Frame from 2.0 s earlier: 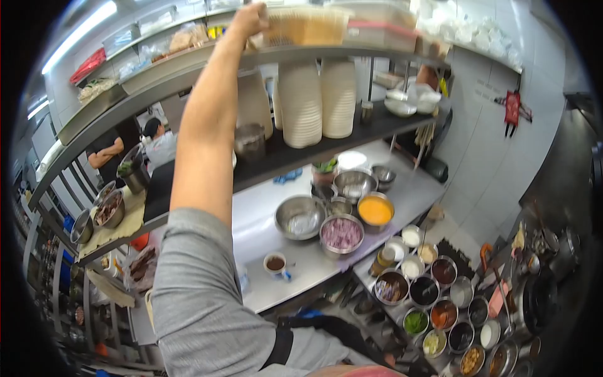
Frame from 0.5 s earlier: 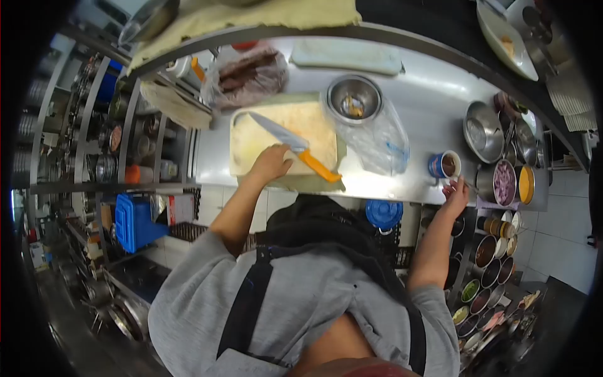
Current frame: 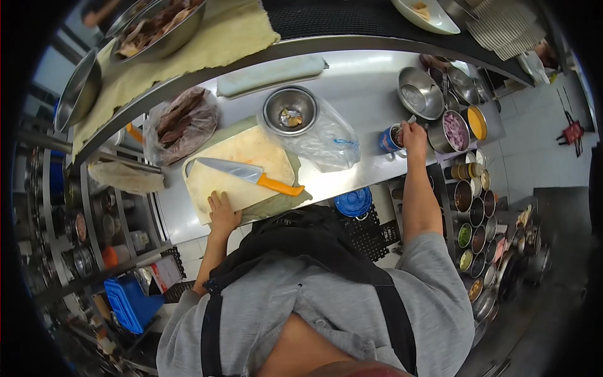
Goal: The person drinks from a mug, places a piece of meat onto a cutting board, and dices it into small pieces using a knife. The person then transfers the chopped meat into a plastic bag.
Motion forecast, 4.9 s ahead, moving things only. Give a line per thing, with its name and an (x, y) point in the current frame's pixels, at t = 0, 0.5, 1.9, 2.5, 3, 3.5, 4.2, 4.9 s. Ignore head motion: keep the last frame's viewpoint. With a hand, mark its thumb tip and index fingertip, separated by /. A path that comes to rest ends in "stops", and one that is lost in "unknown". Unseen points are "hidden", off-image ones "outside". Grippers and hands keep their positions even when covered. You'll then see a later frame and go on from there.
blue and white mug with spoon: (393, 139) (395, 138) (392, 130) (321, 200) (309, 227) (338, 223) (236, 243) (138, 312)
right hand: (404, 121)/(402, 131) (419, 136)/(411, 142) (414, 128)/(414, 150) (350, 162)/(367, 155) (334, 197)/(353, 186) (370, 199)/(383, 191) (296, 324)/(371, 277) outside

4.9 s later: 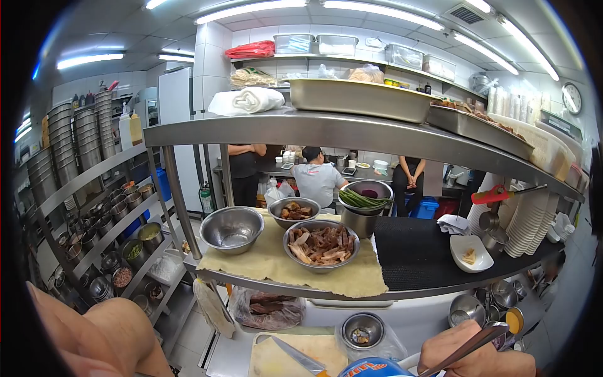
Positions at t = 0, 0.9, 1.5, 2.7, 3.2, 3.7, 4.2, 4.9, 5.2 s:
blue and white mug with spoon: (377, 369) (431, 360) (435, 360) (436, 352) stops
left hand: (184, 351)/(150, 287) outside/(203, 321) outside/(357, 344) outside/(332, 374) outside outside outside (256, 339)/(255, 335) (269, 303)/(269, 299)
right hand: outside (450, 349)/(451, 361) (446, 359)/(441, 372) (450, 341)/(448, 347) (449, 358)/(447, 362) outside outside outside/(336, 372) outside/(325, 373)

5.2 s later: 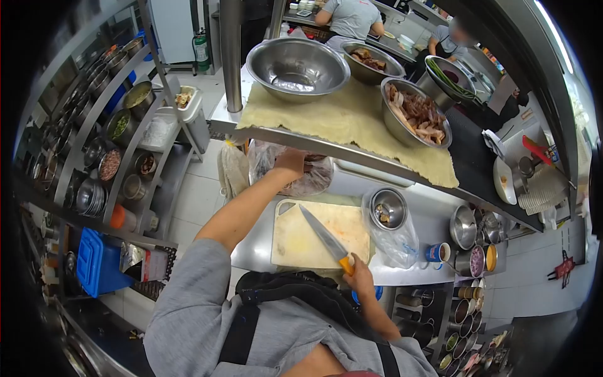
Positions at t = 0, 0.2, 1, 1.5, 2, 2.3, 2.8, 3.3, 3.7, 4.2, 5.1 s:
orange-handled chef's knife: (334, 246) (330, 253) (338, 251) (343, 252) (356, 258) (351, 259) (348, 259) (338, 236) (343, 245) (339, 236) (350, 253)
long dark piece of meat: hidden hidden hidden (322, 191) (316, 224) (316, 230) (313, 229) (314, 229) (313, 228) (315, 228) (324, 234)
left hand: (303, 166)/(301, 160) (306, 154)/(306, 148) (305, 130)/(305, 125) (331, 186)/(330, 183) (318, 234)/(324, 226) (329, 244)/(335, 236) (334, 240)/(338, 238) (334, 239)/(339, 237) (335, 240)/(338, 238) (330, 238)/(337, 233) (340, 246)/(345, 243)
right hand: (346, 274)/(353, 254) (336, 286)/(345, 271) (337, 283)/(345, 276) (341, 280)/(346, 273) (360, 279)/(349, 283) (357, 286)/(352, 287) (360, 284)/(361, 280) (351, 258)/(351, 256) (359, 269)/(357, 268) (351, 257)/(350, 256) (364, 278)/(363, 276)

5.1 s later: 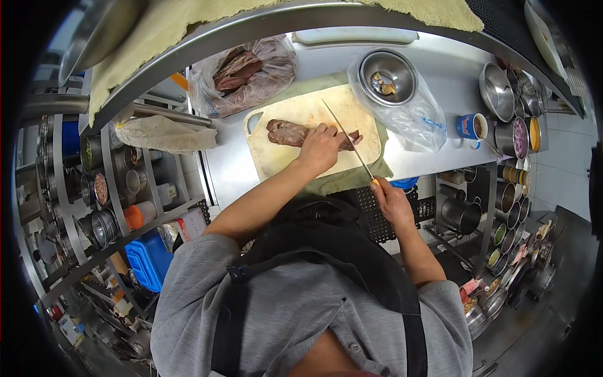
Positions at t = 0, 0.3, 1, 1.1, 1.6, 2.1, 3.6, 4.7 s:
orange-handled chef's knife: (353, 148) (344, 132) (341, 129) (343, 131) (334, 122) (341, 127) stops
right hand: (374, 184)/(375, 178) (361, 162)/(363, 158) (359, 160)/(360, 157) stops

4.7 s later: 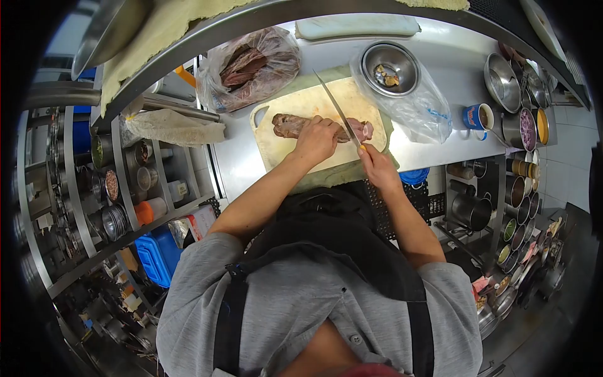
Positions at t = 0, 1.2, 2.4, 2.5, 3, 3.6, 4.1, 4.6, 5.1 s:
orange-handled chef's knife: (344, 119) (335, 113) (332, 116) (334, 115) (338, 130) (336, 122) (331, 114) (341, 122) (341, 124)
long dark piece of meat: (307, 128) (305, 128) (303, 129) (303, 128) (301, 128) (301, 128) (300, 129) (297, 123) (241, 62)
left hand: (334, 138)/(336, 131) (333, 137)/(336, 131) (333, 135)/(334, 132) (333, 136)/(335, 132) (329, 140)/(331, 131) (329, 138)/(331, 132) (328, 141)/(330, 131) (302, 130)/(304, 117) (249, 49)/(247, 35)
right hand: (361, 151)/(361, 147) (350, 146)/(352, 141) (347, 147)/(350, 145) (347, 145)/(350, 143) (355, 163)/(358, 162) (350, 155)/(353, 154) (343, 146)/(346, 146) (352, 152)/(351, 156) (351, 154)/(355, 149)

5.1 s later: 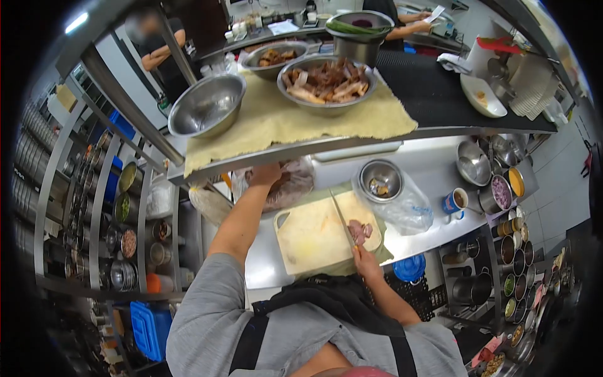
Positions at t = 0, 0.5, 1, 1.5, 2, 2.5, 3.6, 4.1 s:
orange-handled chef's knife: (346, 226) (346, 226) (341, 227) (340, 236) (343, 240) (341, 237) (357, 230) (356, 233)
bunch of pink meat slices: (360, 231) (360, 231) (358, 234) (360, 235) (364, 235) (366, 231) (340, 224) (340, 238)
left hand: (280, 164)/(279, 153) (316, 183)/(318, 172) (352, 230)/(357, 227) (352, 235)/(360, 230) (360, 242)/(366, 235) (358, 243)/(366, 231) (341, 228)/(339, 221) (333, 246)/(338, 235)
right hand: (354, 248)/(357, 246) (351, 250)/(355, 244) (349, 252)/(354, 250) (351, 261)/(357, 257) (354, 267)/(360, 263) (354, 268)/(359, 263) (366, 252)/(369, 254) (366, 256)/(368, 257)

